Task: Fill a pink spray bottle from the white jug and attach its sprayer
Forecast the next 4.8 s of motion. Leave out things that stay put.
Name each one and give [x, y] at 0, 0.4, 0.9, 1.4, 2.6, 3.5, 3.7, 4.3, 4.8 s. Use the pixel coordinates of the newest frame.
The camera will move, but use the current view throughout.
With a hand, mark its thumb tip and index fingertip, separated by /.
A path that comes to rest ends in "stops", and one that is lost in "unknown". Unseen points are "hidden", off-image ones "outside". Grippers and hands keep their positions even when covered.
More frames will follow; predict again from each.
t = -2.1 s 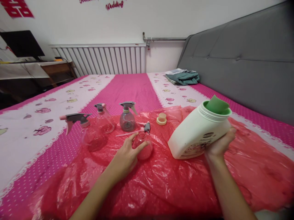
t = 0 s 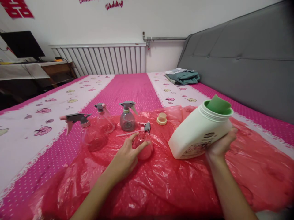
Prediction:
white jug with green spout: [200, 131] [200, 131] [198, 131] hidden [209, 134] [197, 137] [198, 137] [197, 140] [197, 141]
left hand: [131, 154]/[148, 143] [132, 154]/[148, 142] [136, 153]/[145, 143] [136, 149]/[142, 141] [150, 152]/[149, 134] [147, 158]/[150, 140] [146, 158]/[150, 140] [148, 158]/[149, 141] [150, 156]/[149, 141]

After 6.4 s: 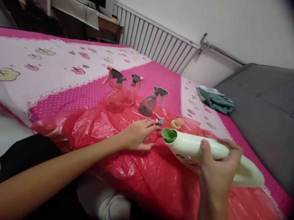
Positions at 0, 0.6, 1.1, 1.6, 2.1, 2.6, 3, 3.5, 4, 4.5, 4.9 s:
white jug with green spout: [210, 157] [215, 158] [221, 158] [226, 159] [230, 160] [233, 161] stops
right hand: [204, 138]/[218, 140] [204, 138]/[219, 140] [205, 138]/[223, 140] [205, 137]/[225, 139] [205, 137]/[226, 139] [206, 138]/[227, 139] stops

